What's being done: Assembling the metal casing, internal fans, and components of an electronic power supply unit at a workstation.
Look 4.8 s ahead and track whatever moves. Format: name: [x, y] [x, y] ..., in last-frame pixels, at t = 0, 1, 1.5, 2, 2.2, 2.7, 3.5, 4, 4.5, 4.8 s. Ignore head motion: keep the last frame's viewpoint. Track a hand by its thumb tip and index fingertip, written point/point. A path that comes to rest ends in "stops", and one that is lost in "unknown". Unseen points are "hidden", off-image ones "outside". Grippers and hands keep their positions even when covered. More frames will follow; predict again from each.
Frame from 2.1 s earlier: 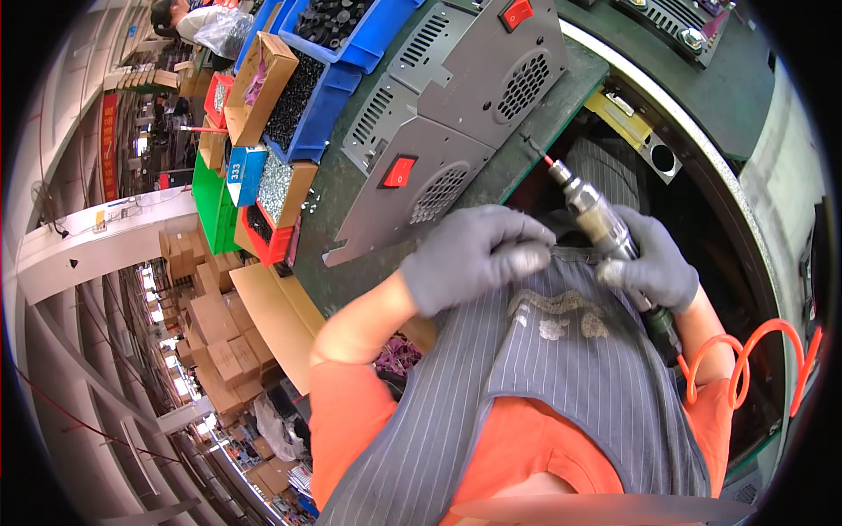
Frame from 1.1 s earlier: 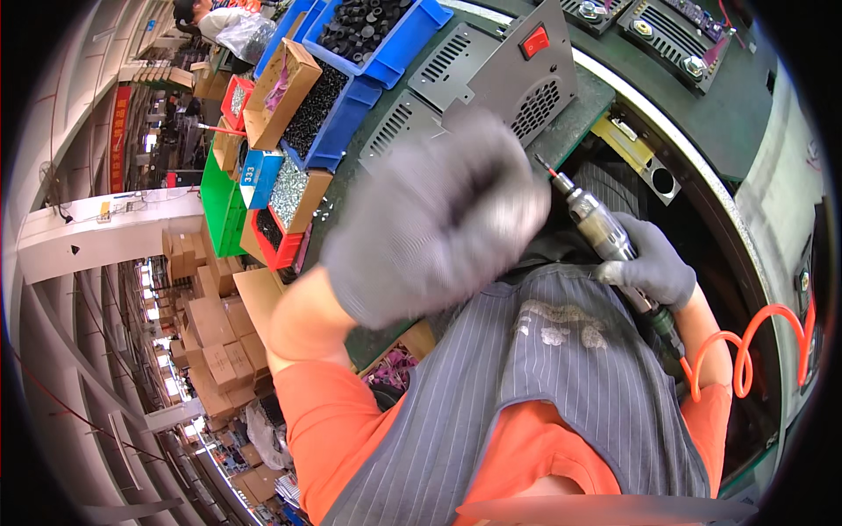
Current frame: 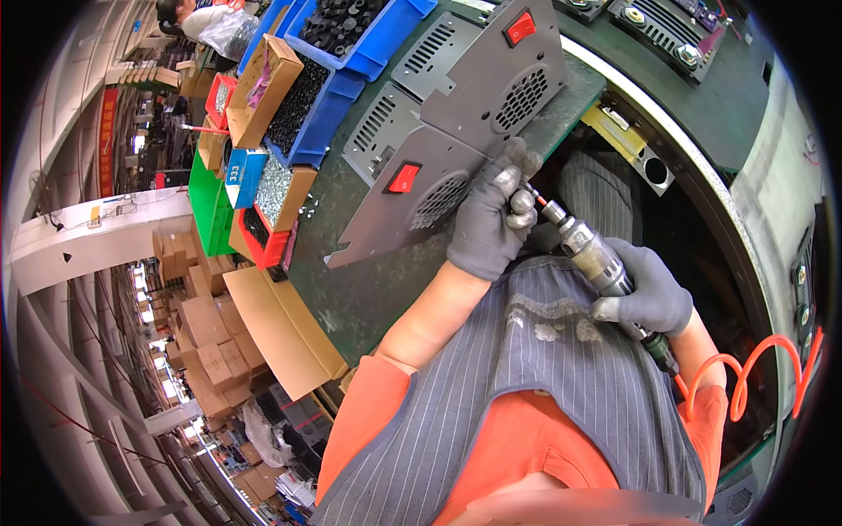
pneumatic screwdriver: [601, 268] [632, 171] [598, 233] [601, 236] [602, 278] [585, 290] [580, 245] [586, 222] [600, 235] [608, 244]
black cooling fan: hidden hidden [396, 170] [396, 170] [396, 170] [396, 170] [396, 170] [414, 167] [350, 206] [359, 195]
gray metal casing with red switch: [405, 188] [405, 188] [405, 188] [405, 188] [405, 188] [405, 188] [409, 182] [390, 199] stops
left hand: [505, 171]/[515, 144] [506, 73]/[506, 68] [507, 240]/[529, 222] [496, 203]/[523, 191] [490, 197]/[513, 188] [477, 202]/[507, 194] [448, 239]/[440, 226] [403, 148]/[428, 131] [376, 179]/[384, 170] [386, 158]/[392, 164]
right hand: [594, 317]/[589, 252] [628, 203]/[619, 166] [589, 263]/[588, 220] [593, 275]/[594, 234] [593, 327]/[592, 266] [576, 344]/[577, 280] [576, 304]/[573, 236] [587, 282]/[594, 226] [593, 295]/[600, 230] [594, 298]/[604, 235]

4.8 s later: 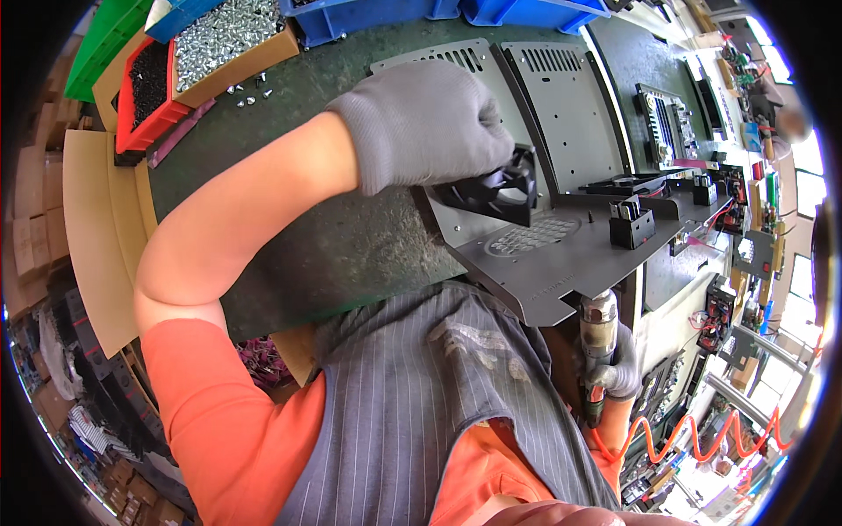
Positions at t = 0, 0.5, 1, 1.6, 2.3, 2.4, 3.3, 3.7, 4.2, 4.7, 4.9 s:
pneumatic screwdriver: [599, 339] [601, 341] [606, 339] [561, 346] [486, 347] [486, 348] [490, 356] [548, 378] [527, 362] [529, 364] [519, 367]
black cooling fan: [493, 188] [539, 216] [543, 226] [539, 247] [539, 247] [539, 247] hidden hidden hidden hidden hidden
gray metal casing with red switch: [513, 226] [513, 226] [513, 226] [513, 226] [513, 226] [513, 226] [513, 226] [514, 187] [496, 180] [510, 179] [507, 181]
left hand: [486, 139]/[466, 141] [556, 209]/[533, 213] [567, 220]/[543, 220] [362, 155]/[393, 133] [391, 229]/[420, 201] [393, 231]/[424, 203] [422, 262]/[436, 221] [458, 243]/[458, 200] [454, 234]/[453, 216] [434, 231]/[444, 191] [349, 176]/[371, 150]
right hand: [591, 379]/[579, 321] [594, 380]/[584, 341] [598, 378]/[588, 322] [554, 395]/[541, 328] [477, 396]/[462, 333] [477, 396]/[464, 334] [488, 409]/[470, 349] [547, 436]/[519, 365] [522, 408]/[506, 349] [519, 414]/[508, 348] [508, 413]/[494, 346]

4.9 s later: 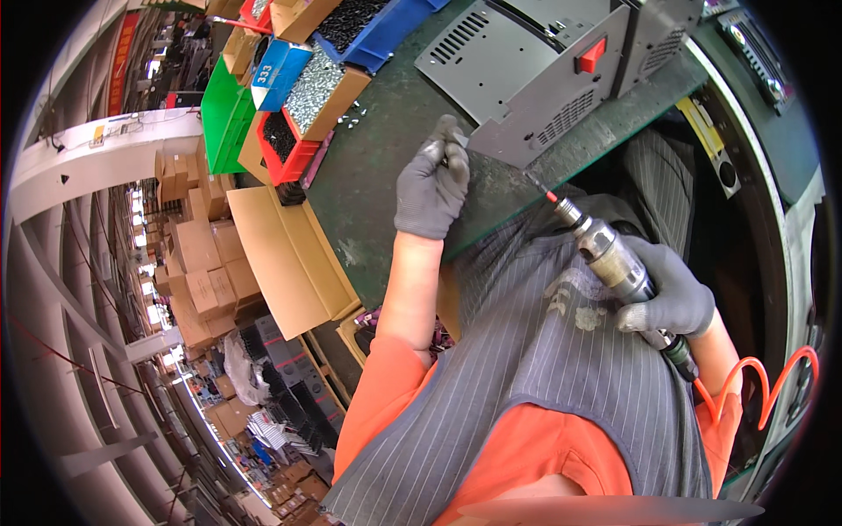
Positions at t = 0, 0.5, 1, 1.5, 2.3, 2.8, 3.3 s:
pneumatic screwdriver: [621, 271] [587, 255] [591, 267] [604, 268] [615, 249] [613, 245] [602, 262]
left hand: [435, 143]/[446, 119] [456, 169]/[477, 149] [463, 174]/[491, 205] [495, 170]/[501, 206] [493, 134]/[491, 119] [493, 131]/[502, 133] [466, 161]/[495, 166]
right hand: [612, 327]/[594, 253] [584, 311]/[571, 247] [587, 324]/[570, 264] [601, 324]/[585, 260] [609, 291]/[601, 242] [601, 275]/[593, 234] [598, 314]/[588, 246]

